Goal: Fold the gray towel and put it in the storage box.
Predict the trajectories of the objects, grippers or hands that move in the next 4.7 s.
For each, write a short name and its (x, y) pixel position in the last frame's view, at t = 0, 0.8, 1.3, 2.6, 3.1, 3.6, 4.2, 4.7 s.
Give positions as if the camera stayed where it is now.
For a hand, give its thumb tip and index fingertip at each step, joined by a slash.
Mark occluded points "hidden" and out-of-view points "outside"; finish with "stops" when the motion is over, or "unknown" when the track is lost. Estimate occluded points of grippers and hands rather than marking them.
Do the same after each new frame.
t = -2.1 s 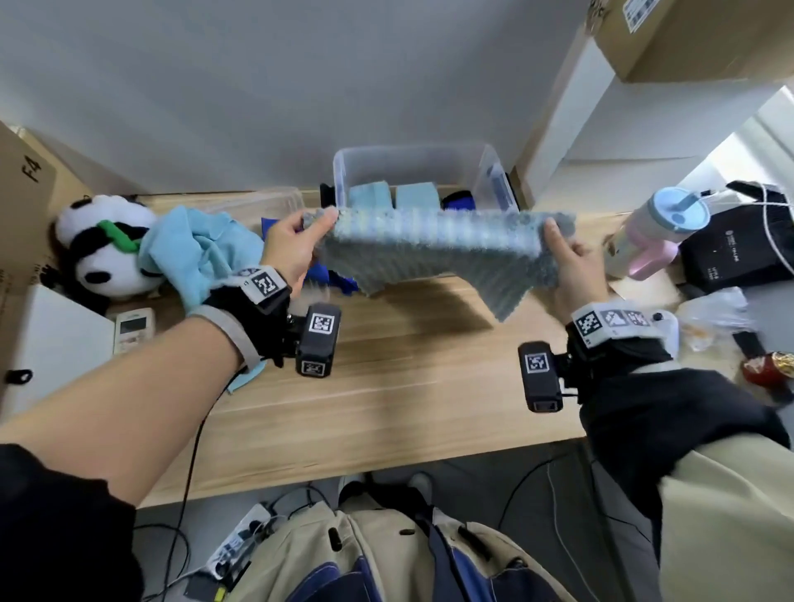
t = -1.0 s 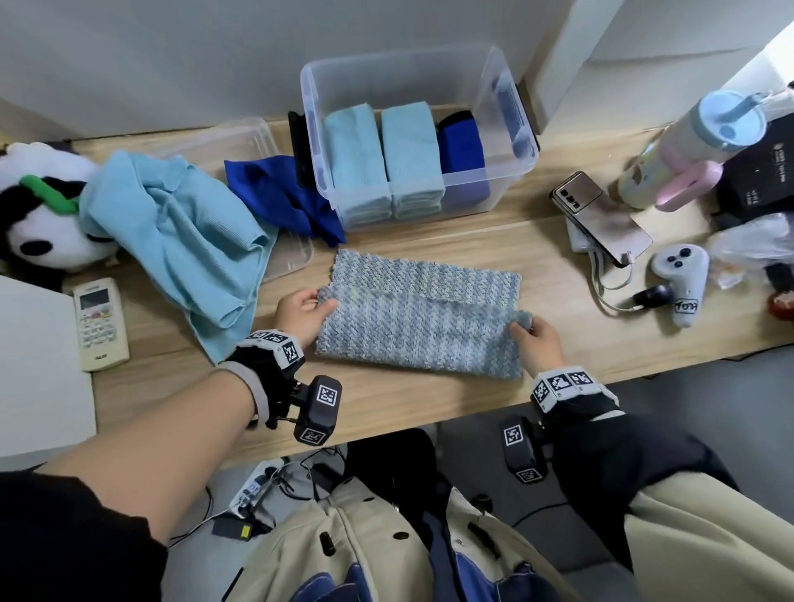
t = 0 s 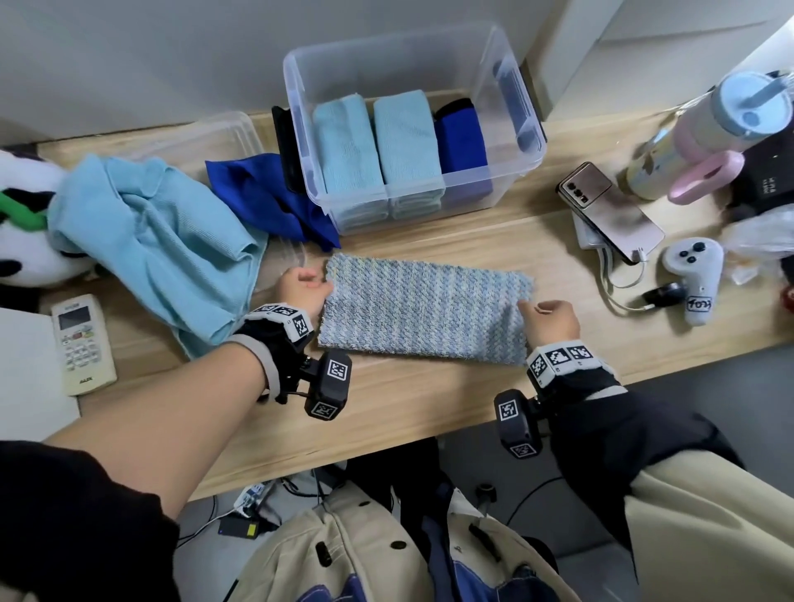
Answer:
gray-blue patterned towel: (426, 309) (411, 329) (439, 317) (432, 314) (433, 324) (433, 320) (434, 312) (434, 298)
left hand: (332, 283)/(316, 274) (409, 282)/(390, 262) (437, 260)/(434, 259) (403, 352)/(407, 337) (396, 359)/(394, 357) (396, 348)/(385, 361) (417, 339)/(404, 321) (404, 319)/(392, 304)
right hand: (523, 300)/(536, 307) (448, 306)/(454, 286) (462, 296)/(454, 265) (466, 343)/(471, 357) (465, 369)/(465, 376) (460, 357)/(481, 349) (454, 378)/(448, 362) (453, 322)/(471, 313)

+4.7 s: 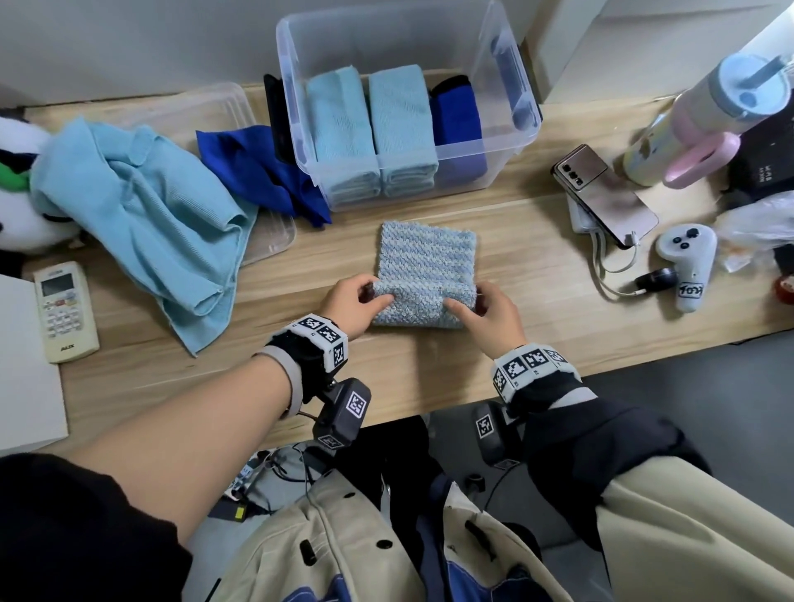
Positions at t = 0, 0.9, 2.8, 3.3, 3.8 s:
gray-blue patterned towel: (424, 276) (417, 285) (456, 101) (462, 91) (453, 109)
left hand: (393, 296)/(382, 281) (384, 297)/(377, 281) (331, 115)/(333, 100) (294, 91)/(272, 66) (296, 94)/(277, 71)
right hand: (443, 299)/(462, 292) (434, 333)/(415, 303) (467, 103)/(467, 88) (478, 73)/(484, 78) (472, 85)/(481, 69)

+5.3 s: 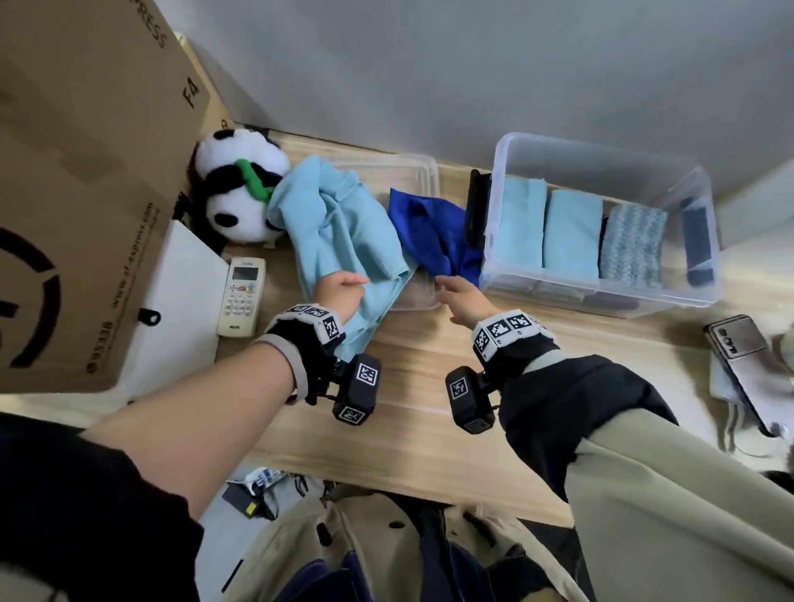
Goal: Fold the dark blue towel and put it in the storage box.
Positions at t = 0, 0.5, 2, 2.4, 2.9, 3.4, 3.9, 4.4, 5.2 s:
dark blue towel: (433, 233) (429, 234) (540, 347) (667, 291) (542, 400) (519, 403) (524, 385) (521, 378) (525, 378)
left hand: (359, 290)/(369, 280) (377, 262)/(391, 251) (506, 262)/(505, 260) (563, 174)/(569, 176) (462, 361)/(467, 364) (438, 370)/(445, 366) (456, 317)/(464, 318) (457, 304)/(467, 306) (462, 330)/(475, 320)
right hand: (438, 296)/(432, 281) (438, 269)/(439, 264) (654, 368)/(644, 388) outside (638, 468)/(608, 441) (599, 457)/(594, 451) (616, 390)/(615, 384) (610, 365)/(607, 362) (592, 392)/(597, 380)

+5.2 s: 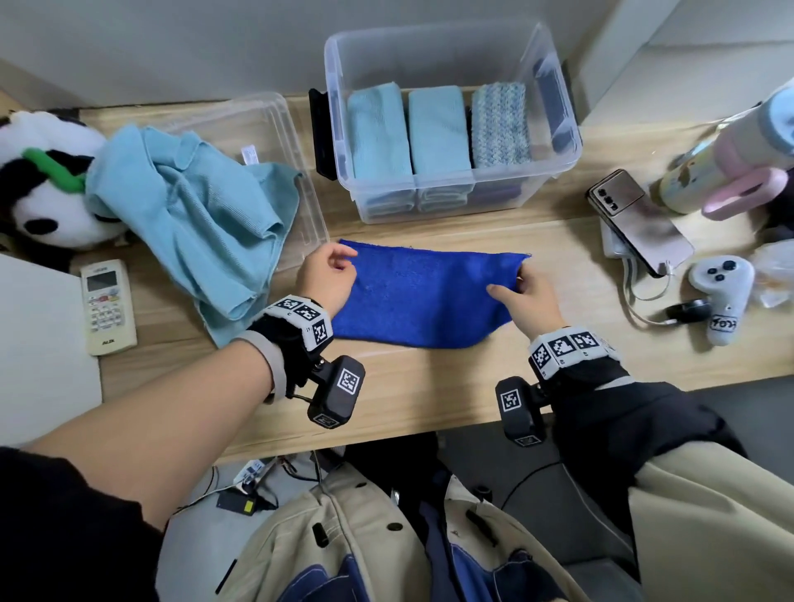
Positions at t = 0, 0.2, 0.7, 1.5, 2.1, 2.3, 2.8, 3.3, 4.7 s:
dark blue towel: (424, 295) (426, 299) (465, 311) (485, 246) (441, 336) (440, 328) (437, 326) (510, 162) (441, 342)
left hand: (350, 268)/(359, 254) (450, 256)/(442, 222) (471, 237)/(471, 242) (416, 223)/(429, 226) (392, 355)/(397, 358) (392, 330)/(396, 339) (392, 325)/(387, 336) (436, 105)/(442, 118) (402, 287)/(396, 289)
right hand: (489, 288)/(491, 274) (468, 290)/(465, 257) (497, 288)/(491, 272) (555, 242)/(546, 250) (489, 366)/(488, 373) (489, 344)/(482, 350) (482, 338)/(486, 341) (609, 135)/(607, 146) (492, 294)/(498, 311)

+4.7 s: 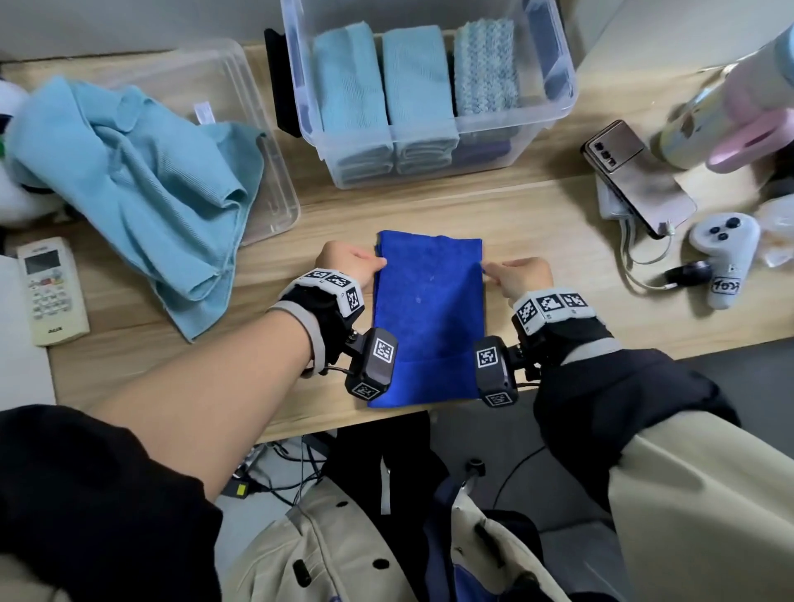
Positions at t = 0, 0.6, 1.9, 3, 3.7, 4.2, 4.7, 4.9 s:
left hand: (383, 257)/(377, 261) (391, 244)/(382, 244) (394, 287)/(381, 278) (395, 387)/(381, 380) (393, 378)/(383, 376) (381, 358)/(373, 359) (381, 360)/(370, 359) (395, 341)/(386, 337)
right hand: (482, 263)/(488, 281) (469, 257)/(489, 263) (469, 271)/(476, 287) (455, 369)/(461, 363) (464, 368)/(470, 368) (463, 353)/(475, 349) (448, 384)/(444, 368) (447, 370)/(444, 364)

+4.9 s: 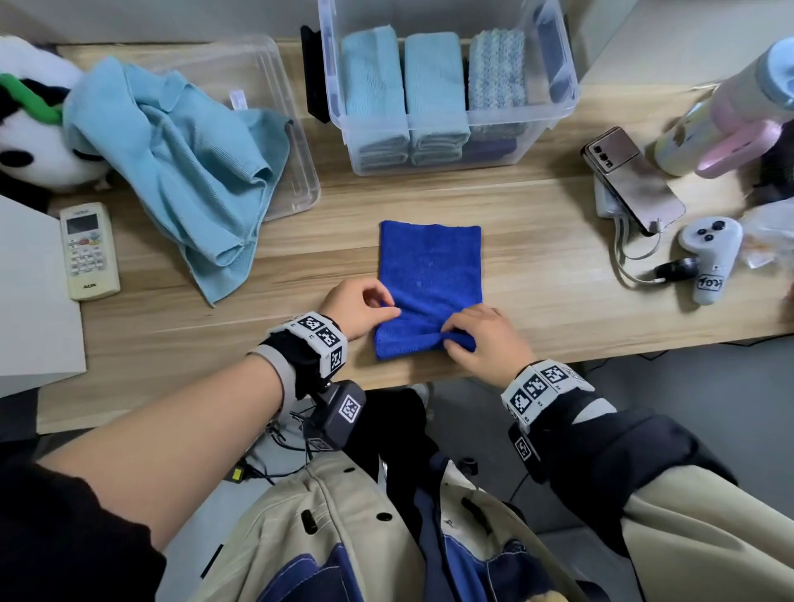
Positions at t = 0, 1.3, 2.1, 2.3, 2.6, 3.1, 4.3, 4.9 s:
dark blue towel: (429, 288) (421, 272) (426, 258) (421, 264) (388, 291) (392, 268) (503, 44) (497, 47)
left hand: (400, 314)/(393, 308) (384, 282)/(375, 274) (380, 235)/(372, 228) (362, 236)/(362, 254) (386, 272)/(374, 275) (395, 260)/(394, 236) (325, 12)/outside (316, 70)/(312, 46)
right hand: (447, 342)/(445, 338) (452, 312)/(439, 295) (458, 257)/(470, 230) (446, 267)/(455, 255) (399, 303)/(407, 298) (405, 256)/(411, 242) (511, 33)/(508, 27) (493, 76)/(490, 67)

